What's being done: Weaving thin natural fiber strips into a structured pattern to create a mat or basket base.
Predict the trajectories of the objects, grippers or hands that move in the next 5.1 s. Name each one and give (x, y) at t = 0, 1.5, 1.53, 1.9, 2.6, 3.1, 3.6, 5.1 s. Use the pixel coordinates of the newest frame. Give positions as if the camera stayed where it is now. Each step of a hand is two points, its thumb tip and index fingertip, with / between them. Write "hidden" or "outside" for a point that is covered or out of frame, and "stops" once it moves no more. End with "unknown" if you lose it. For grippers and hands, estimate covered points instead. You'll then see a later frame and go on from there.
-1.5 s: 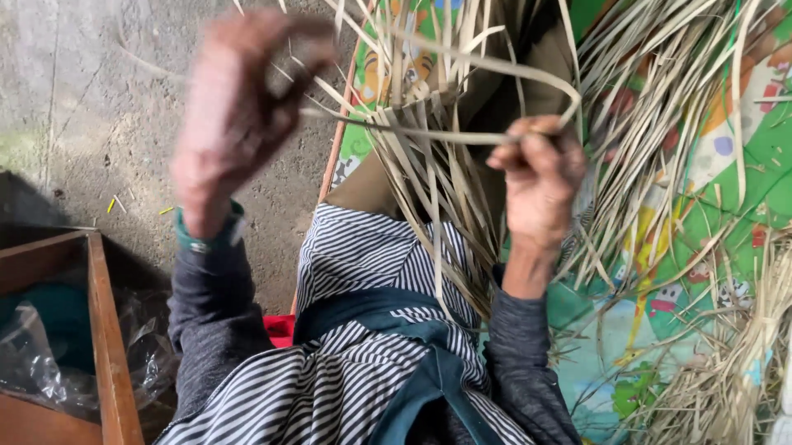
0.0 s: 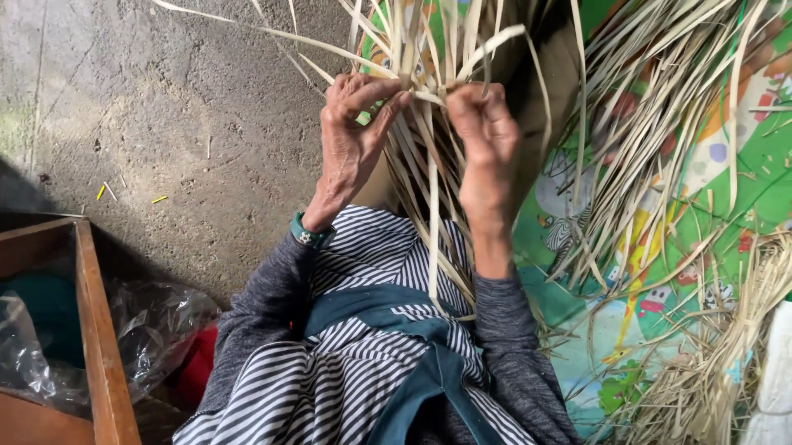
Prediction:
partly woven fiber mat with long loose ends: (423, 109) (406, 104) (404, 104) (408, 104) (411, 105) (426, 104) (422, 101) (421, 111)
long pale fiber strip: (427, 95) (469, 64) (474, 66) (427, 87) (432, 85) (441, 88) hidden hidden
left hand: (412, 103)/(408, 89) (389, 108)/(392, 84) (392, 109)/(393, 87) (393, 107)/(403, 81) (403, 97)/(409, 90) (417, 100)/(414, 97) (410, 104)/(419, 92) (410, 89)/(411, 86)
right hand: (455, 106)/(446, 102) (380, 73)/(393, 77) (380, 67)/(390, 70) (437, 129)/(430, 106) (412, 134)/(421, 140) (479, 75)/(492, 51) (420, 64)/(425, 66) (419, 131)/(423, 121)

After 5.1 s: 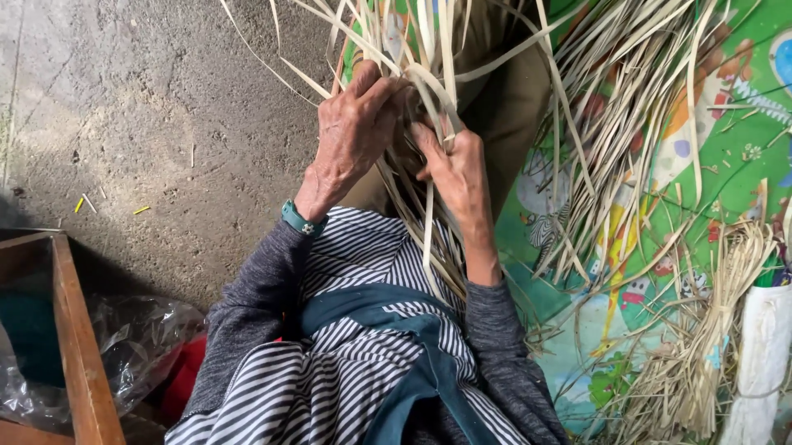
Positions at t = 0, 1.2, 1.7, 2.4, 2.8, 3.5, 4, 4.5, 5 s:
partly woven fiber mat with long loose ends: (415, 111) (416, 104) (420, 104) (427, 105) (423, 106) (434, 108) (427, 108) (421, 102) (419, 97)
left hand: (404, 90)/(404, 87) (417, 94)/(418, 87) (405, 84)/(401, 97) (416, 84)/(414, 73) (423, 76)/(412, 75) (428, 93)/(420, 87) (431, 84)/(415, 78) (430, 81)/(428, 54) (428, 70)/(420, 40)
right hand: (412, 132)/(416, 123) (419, 68)/(434, 56) (460, 142)/(456, 143) (447, 119)/(440, 100) (429, 104)/(433, 109) (483, 109)/(480, 92) (478, 81)/(469, 58) (438, 69)/(444, 35) (435, 62)/(444, 39)

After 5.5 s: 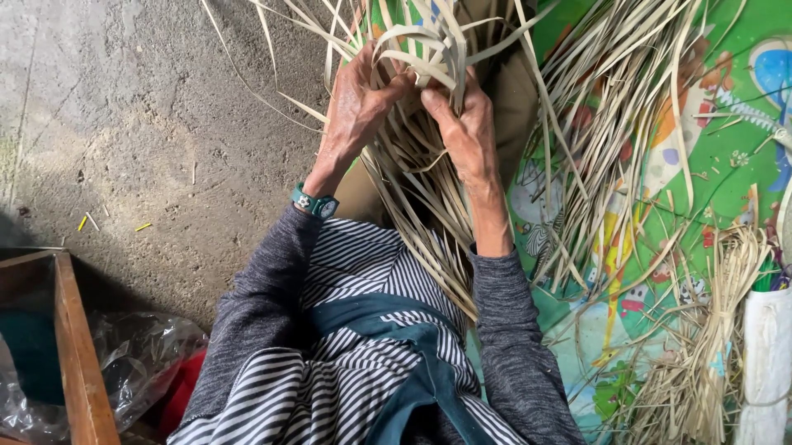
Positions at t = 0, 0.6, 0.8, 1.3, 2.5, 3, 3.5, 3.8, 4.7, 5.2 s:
partly woven fiber mat with long loose ends: (408, 109) (413, 113) (416, 110) (407, 107) (409, 113) (408, 115) (415, 110) (414, 108) (413, 111) (404, 124)
left hand: (415, 77)/(409, 56) (410, 75)/(398, 48) (416, 92)/(416, 79) (408, 92)/(405, 81) (417, 99)/(423, 88) (405, 84)/(416, 72) (422, 90)/(425, 77) (422, 94)/(418, 77) (406, 84)/(412, 72) (395, 97)/(390, 80)
right hand: (426, 94)/(423, 79) (429, 103)/(434, 85) (423, 51)/(420, 39) (411, 62)/(412, 64) (424, 121)/(426, 105) (472, 85)/(488, 65) (431, 67)/(439, 72) (441, 56)/(451, 72) (442, 75)/(426, 46) (432, 113)/(436, 110)

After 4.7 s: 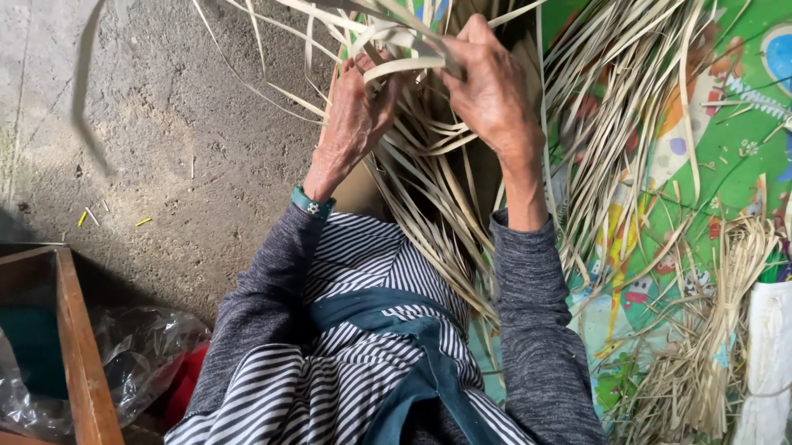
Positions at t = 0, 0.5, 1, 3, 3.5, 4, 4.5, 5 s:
partly woven fiber mat with long loose ends: (408, 105) (399, 119) (408, 118) (382, 133) (379, 141) (379, 144) (386, 140) (399, 147)
left hand: (401, 78)/(406, 65) (389, 91)/(384, 74) (415, 74)/(413, 57) (396, 101)/(388, 43) (373, 122)/(401, 87) (380, 81)/(408, 75) (392, 98)/(419, 81) (436, 87)/(419, 100)
right hand: (437, 67)/(419, 38) (427, 107)/(431, 104) (469, 187)/(471, 164) (466, 291)/(481, 250) (473, 293)/(482, 250) (478, 319)/(488, 305) (477, 327)/(486, 306) (560, 284)/(572, 254)

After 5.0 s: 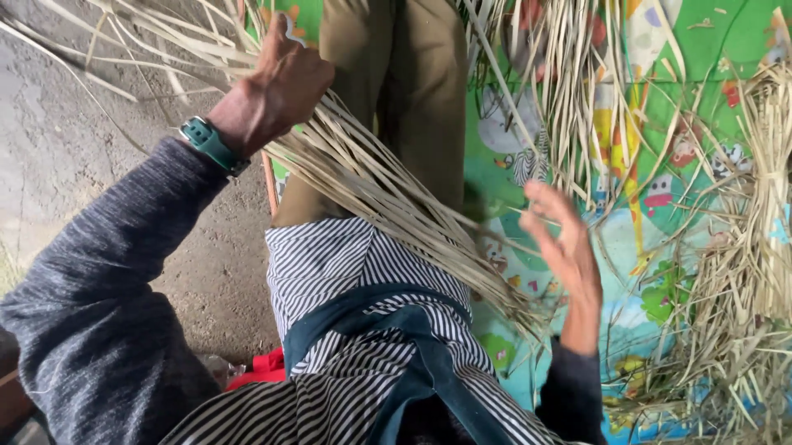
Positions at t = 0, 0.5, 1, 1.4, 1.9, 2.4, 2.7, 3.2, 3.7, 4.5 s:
partly woven fiber mat with long loose ends: (316, 138) (300, 129) stops
long pale fiber strip: (497, 72) (501, 71) (586, 63) (514, 43) (573, 147) (537, 90) (410, 44) (417, 39) (333, 23) outside
left hand: (323, 64)/(313, 84) (331, 155)/(339, 91) (379, 186)/(381, 139) (430, 138)/(421, 106) (488, 212)/(484, 123) (471, 149)/(465, 147) (407, 58)/(409, 68) (431, 92)/(434, 91) (394, 61)/(418, 92) outside
right hand: (523, 219)/(530, 183) (525, 148)/(523, 146) (611, 39)/(595, 43) (523, 80)/(509, 79) (715, 142)/(714, 138) (684, 21)/(683, 42) (555, 125)/(533, 109) (437, 110)/(441, 96) (413, 143)/(406, 137) (442, 152)/(437, 143)

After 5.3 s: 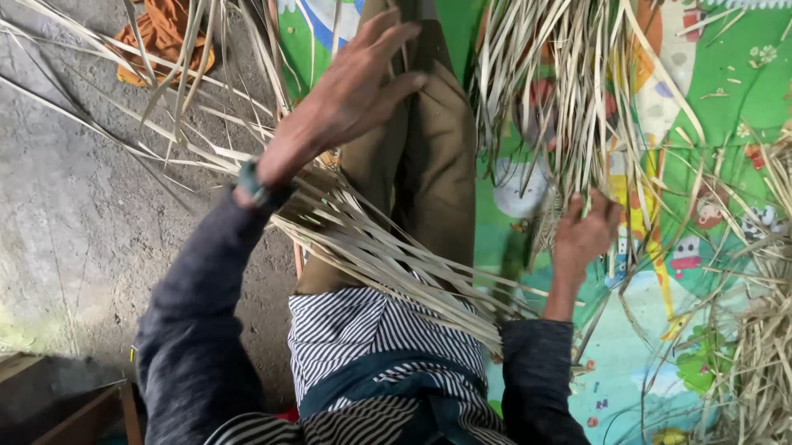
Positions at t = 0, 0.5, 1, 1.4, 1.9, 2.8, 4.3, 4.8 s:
long pale fiber strip: hidden (603, 177) (581, 175) (584, 186) (579, 199) hidden hidden hidden
long pale fiber strip: hidden hidden hidden hidden hidden (675, 202) (442, 143) (537, 109)
left hand: (420, 82)/(414, 27) (360, 245)/(366, 202) (552, 241)/(542, 199) (543, 222)/(552, 207) (541, 235)/(532, 230) (537, 291)/(530, 270) (422, 174)/(434, 179) (512, 155)/(519, 150)
right hand: (578, 199)/(589, 192) (606, 212)/(605, 204) (587, 193)/(590, 191) (621, 210)/(599, 200) (585, 243)/(599, 246) (641, 239)/(642, 241) (477, 188)/(425, 188) unknown

